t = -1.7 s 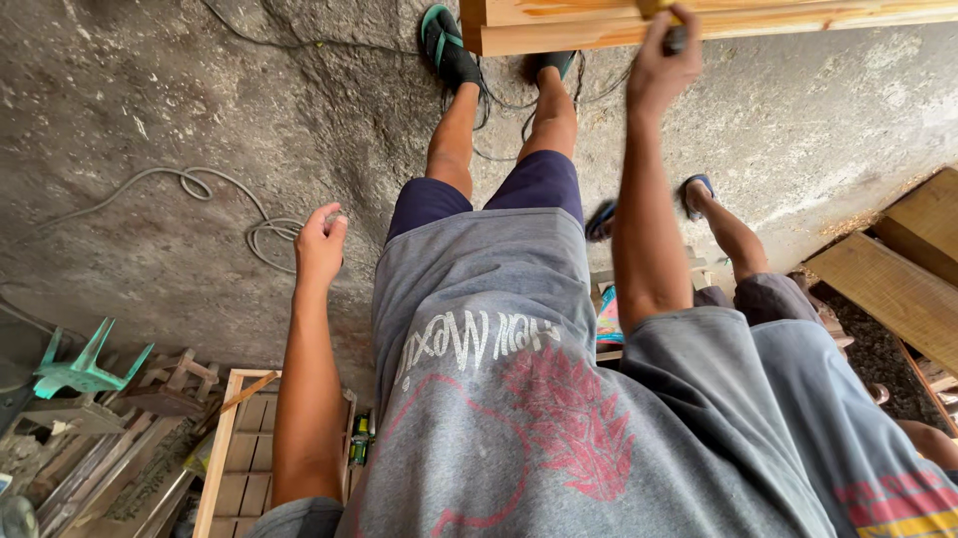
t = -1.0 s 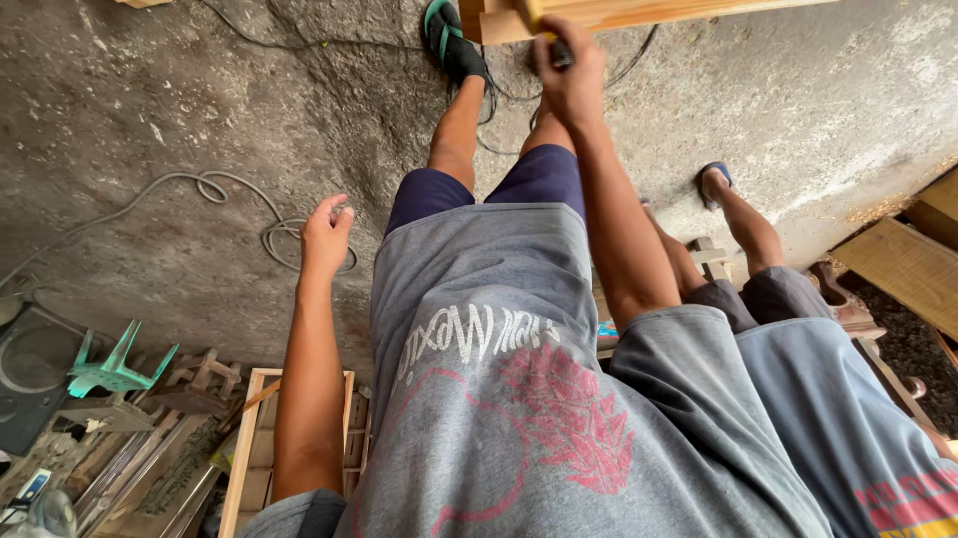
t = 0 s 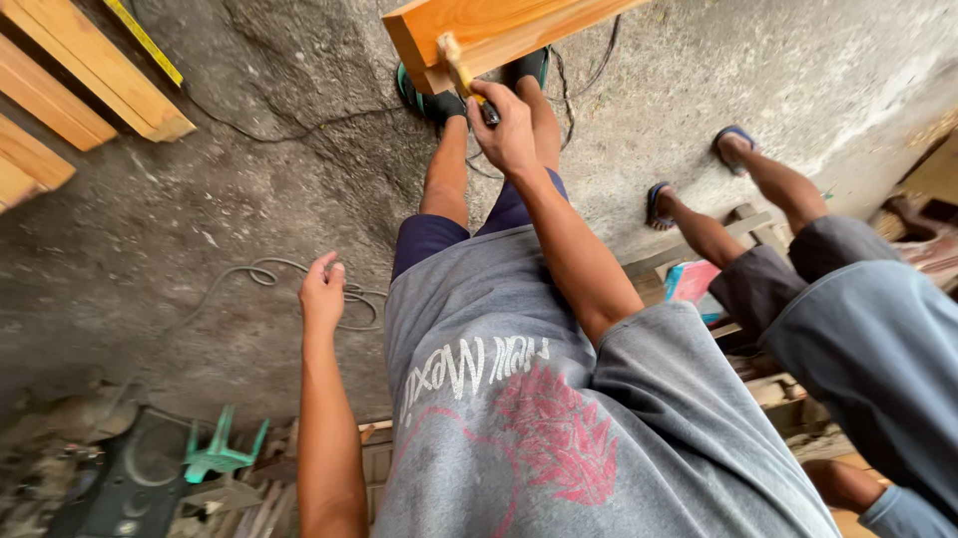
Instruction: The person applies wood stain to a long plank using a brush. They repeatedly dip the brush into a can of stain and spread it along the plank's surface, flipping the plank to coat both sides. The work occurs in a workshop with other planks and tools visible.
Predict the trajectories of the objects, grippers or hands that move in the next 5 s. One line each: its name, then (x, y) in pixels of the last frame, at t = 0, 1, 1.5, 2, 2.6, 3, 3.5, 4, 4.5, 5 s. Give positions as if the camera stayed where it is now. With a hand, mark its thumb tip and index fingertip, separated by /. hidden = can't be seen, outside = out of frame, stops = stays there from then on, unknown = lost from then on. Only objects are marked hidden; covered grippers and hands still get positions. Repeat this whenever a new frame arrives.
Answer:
yellow-handled paintbrush: (464, 78) outside outside outside (600, 8) (596, 27) (552, 46) (547, 54) (603, 19) (591, 26)
left hand: (340, 265)/(334, 252) (351, 253)/(338, 239) (363, 249)/(348, 240) (371, 232)/(359, 223) (368, 237)/(358, 225) (363, 231)/(352, 218) (364, 227)/(355, 213) (359, 223)/(350, 210) (353, 227)/(343, 215) (348, 227)/(339, 214)

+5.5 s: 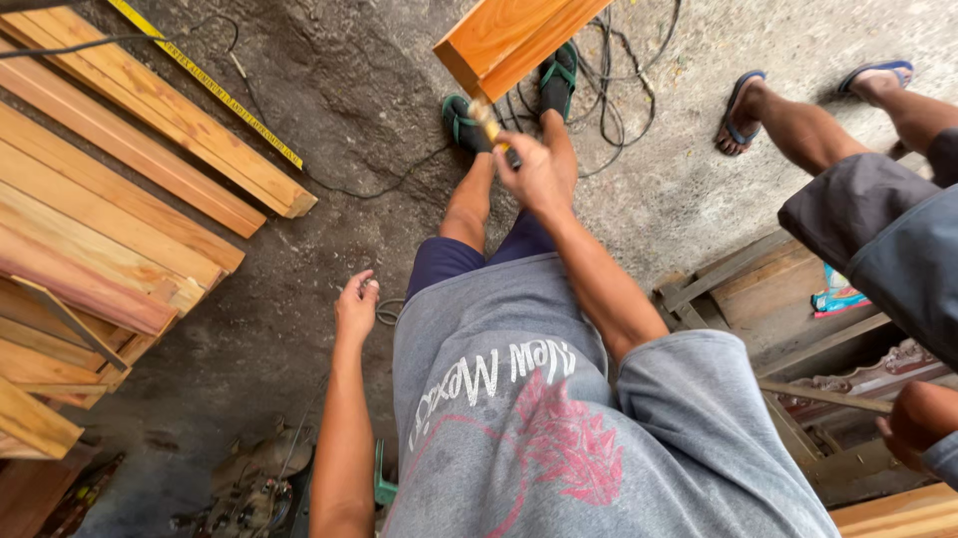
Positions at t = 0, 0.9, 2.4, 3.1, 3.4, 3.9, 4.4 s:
yellow-handled paintbrush: (493, 129) (543, 66) (937, 140) outside outside outside outside
left hand: (375, 284)/(370, 273) (374, 280)/(368, 268) outside outside outside outside outside
right hand: (497, 151)/(502, 136) (542, 95)/(546, 85) outside outside outside outside unknown

